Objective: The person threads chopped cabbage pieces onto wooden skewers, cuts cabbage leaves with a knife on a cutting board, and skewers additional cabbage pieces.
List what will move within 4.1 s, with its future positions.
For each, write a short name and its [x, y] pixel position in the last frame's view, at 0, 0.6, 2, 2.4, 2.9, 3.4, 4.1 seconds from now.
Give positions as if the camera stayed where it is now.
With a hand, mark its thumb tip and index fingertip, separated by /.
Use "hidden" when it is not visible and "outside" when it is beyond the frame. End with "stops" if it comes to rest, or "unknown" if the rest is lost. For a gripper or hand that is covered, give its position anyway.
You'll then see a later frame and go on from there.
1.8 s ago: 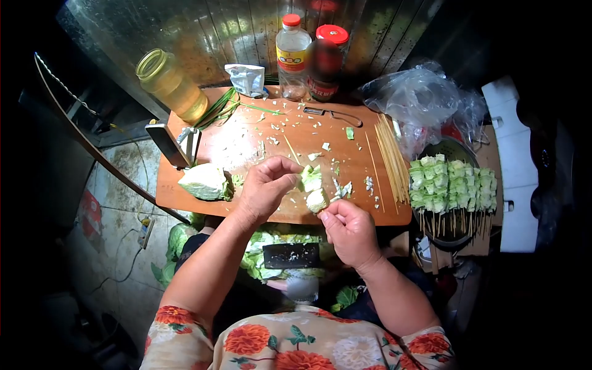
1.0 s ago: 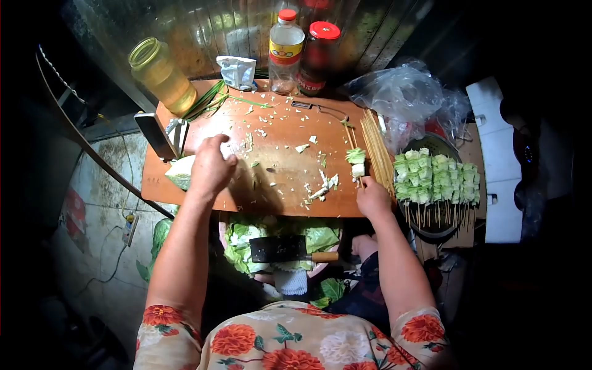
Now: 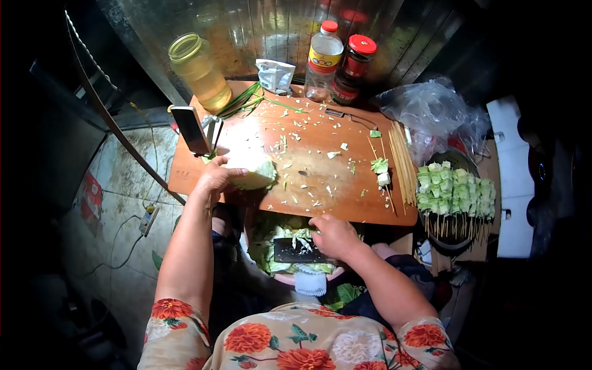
large cabbage wedge: [250, 171] [315, 193] [318, 188] stops
left hand: [245, 170]/[237, 164] [308, 178]/[302, 157] [311, 200]/[304, 178] [315, 198]/[306, 175] [313, 199]/[309, 180] [320, 194]/[310, 175] [323, 186]/[315, 175]
right hand: [315, 234]/[314, 224] [326, 208]/[323, 188] [320, 200]/[331, 183] [322, 202]/[332, 182] [322, 201]/[334, 182] [326, 198]/[336, 181] [331, 195]/[331, 181]

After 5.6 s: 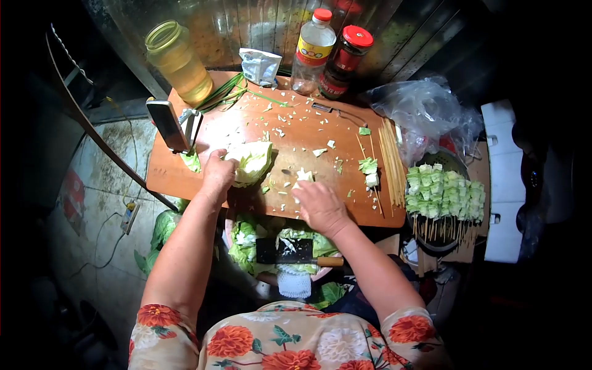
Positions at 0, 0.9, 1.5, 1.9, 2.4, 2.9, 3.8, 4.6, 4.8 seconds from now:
cleaver with wooden handle: [291, 252] [290, 252] [322, 256] [331, 223] [322, 217] [324, 210] [325, 211] [325, 205] [335, 201]
pale cabbage heart chunk: [303, 180] [304, 191] [303, 195] [306, 192] [306, 192] [305, 190] [309, 192] [311, 195] [305, 189]
left hand: [236, 160]/[227, 151] [306, 199]/[293, 188] [293, 189]/[289, 190] [304, 198]/[293, 188] [309, 200]/[297, 197] [307, 199]/[299, 195] [307, 188]/[302, 172] [307, 192]/[302, 181] [296, 181]/[291, 174]
right hand: [305, 205]/[295, 191] [318, 262]/[318, 257] [359, 292]/[360, 280] [325, 268]/[327, 267] [315, 263]/[320, 262] [319, 251]/[326, 257] [330, 253]/[338, 247] [331, 242]/[339, 244] [332, 239]/[337, 243]

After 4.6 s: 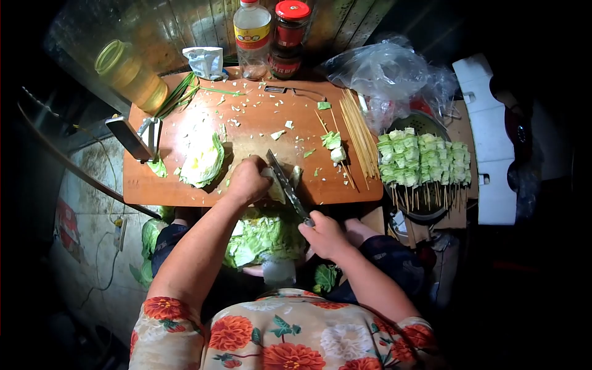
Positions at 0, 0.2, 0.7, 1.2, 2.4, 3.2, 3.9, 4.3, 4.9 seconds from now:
cleaver with wooden handle: [288, 189] [299, 182] [282, 189] [280, 191] [270, 193] [265, 187] [284, 180] [268, 241] [272, 232]
pale cabbage heart chunk: [273, 180] [267, 175] [262, 175] [263, 174] [254, 178] [251, 181] [248, 179] [234, 177] [279, 187]
left hand: [269, 178]/[263, 167] [256, 169]/[251, 163] [259, 176]/[248, 178] [261, 173]/[252, 178] [253, 179]/[247, 177] [246, 181]/[244, 176] [235, 184]/[240, 171] [223, 187]/[229, 162] [273, 191]/[277, 173]
right hand: [301, 226]/[311, 226] [302, 222]/[310, 226] [293, 234]/[303, 233] [295, 235]/[304, 230] [283, 238]/[293, 237] [274, 224]/[285, 225] [293, 228]/[304, 218] [300, 262]/[304, 252] [291, 186]/[287, 179]

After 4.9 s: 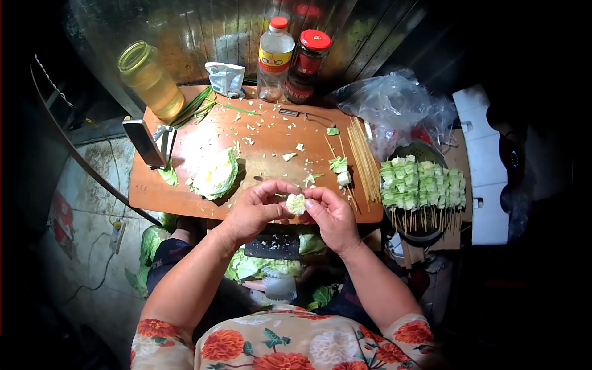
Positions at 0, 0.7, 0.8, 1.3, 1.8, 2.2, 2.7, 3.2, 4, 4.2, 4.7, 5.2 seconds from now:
wooden skewer with cabbage pieces: [340, 171] [340, 171] [340, 171] [340, 171] [340, 171] [341, 171] [308, 168] [261, 193] [278, 190] [286, 176] [299, 174] [278, 193]
pale cabbage heart chunk: [296, 203] [293, 205] [296, 206] [284, 200] [278, 192] [270, 181] [242, 160] [218, 147] [269, 174] [279, 163] [292, 159] [269, 183]
small cut cabbage piece: [274, 193] [274, 193] [274, 193] [274, 193] [274, 193] [274, 193] [274, 193] [274, 193] [274, 193] [274, 193] [274, 192] [246, 152]
left hand: [291, 207]/[295, 191] [296, 212]/[299, 197] [294, 212]/[298, 195] [278, 193]/[282, 191] [274, 194]/[279, 188] [267, 183]/[267, 177] [240, 164]/[236, 156] [215, 151]/[212, 143] [260, 173]/[263, 167] [244, 154]/[246, 148] [275, 192]/[267, 185] [244, 159]/[238, 147]
right hand: [307, 203]/[302, 197] [303, 207]/[304, 206] [308, 201]/[308, 202] [288, 214]/[294, 199] [314, 198]/[318, 188] [353, 189]/[361, 189] [324, 202]/[322, 198] [290, 230]/[288, 221] [297, 228]/[297, 222] [303, 218]/[303, 213] [315, 214]/[315, 209] [304, 232]/[302, 226]

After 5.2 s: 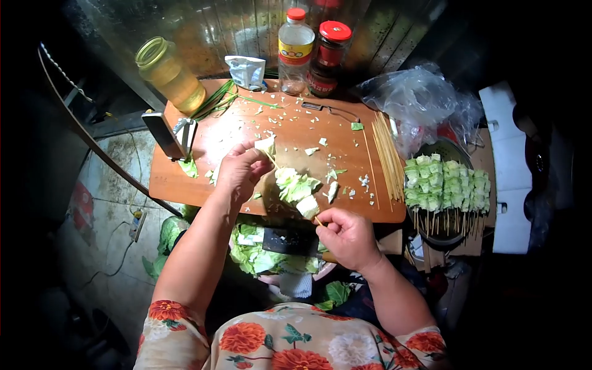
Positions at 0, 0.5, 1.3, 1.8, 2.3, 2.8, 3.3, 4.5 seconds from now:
wooden skewer with cabbage pieces: [296, 188] [286, 188] [299, 185] [331, 166] [338, 167] [311, 178] [307, 179] [299, 182]
pale cabbage heart chunk: [287, 178] [278, 178] [295, 174] [327, 156] [331, 159] [304, 170] [301, 171] hidden
small cut cabbage piece: [265, 145] [249, 139] [287, 160] [318, 145] [322, 148] [296, 159] [293, 160] [291, 161]
small cut cabbage piece: [310, 183] [310, 183] [310, 183] [310, 183] [296, 162] [278, 135] [279, 134] [285, 148]
left hand: [264, 152]/[258, 140] [252, 151]/[241, 135] [278, 165]/[281, 156] [300, 173]/[297, 168] [316, 192]/[309, 179] [274, 138]/[269, 132] [280, 141]/[274, 130] [282, 146]/[279, 144]
right hand: [321, 230]/[319, 223] [312, 230]/[310, 224] [319, 226]/[322, 221] [343, 211]/[343, 209] [348, 215]/[348, 213] [331, 226]/[331, 221] [328, 228]/[329, 224] [309, 221]/[314, 226]

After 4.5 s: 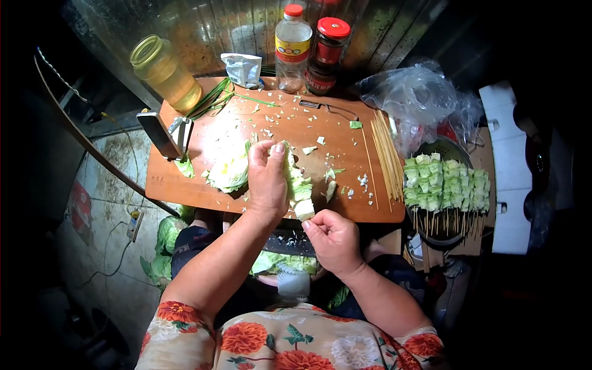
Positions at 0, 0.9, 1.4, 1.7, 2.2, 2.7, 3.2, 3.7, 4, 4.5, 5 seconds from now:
wooden skewer with cabbage pieces: [296, 183] [279, 166] [235, 158] [227, 163] [257, 162] [257, 161] [248, 162] [261, 161] [261, 168] [251, 163] [262, 170]
cleaver with wooden handle: [292, 243] [292, 243] [292, 241] [286, 246] [263, 186] [267, 186] [291, 179] [266, 184] [274, 182] [289, 179] [267, 193]
small cut cabbage piece: [288, 161] [268, 149] hidden hidden hidden hidden hidden hidden hidden hidden hidden
small cut cabbage piece: [282, 148] [262, 134] [211, 131] [208, 144] hidden hidden hidden hidden hidden hidden hidden
left hand: [278, 145]/[275, 144] [270, 165]/[269, 144] [234, 161]/[224, 139] [227, 155]/[211, 139] [261, 169]/[255, 157] [271, 174]/[267, 169] [243, 165]/[233, 141] [265, 170]/[257, 161] [258, 169]/[250, 151] [239, 168]/[236, 133] [254, 160]/[252, 147]
right hand: [306, 223]/[312, 227] [319, 218]/[315, 219] [319, 262]/[320, 254] [320, 260]/[323, 250] [297, 231]/[306, 222] [305, 231]/[313, 218] [309, 224]/[323, 222] [300, 231]/[312, 221] [307, 230]/[318, 220] [314, 228]/[326, 221] [301, 237]/[312, 228]

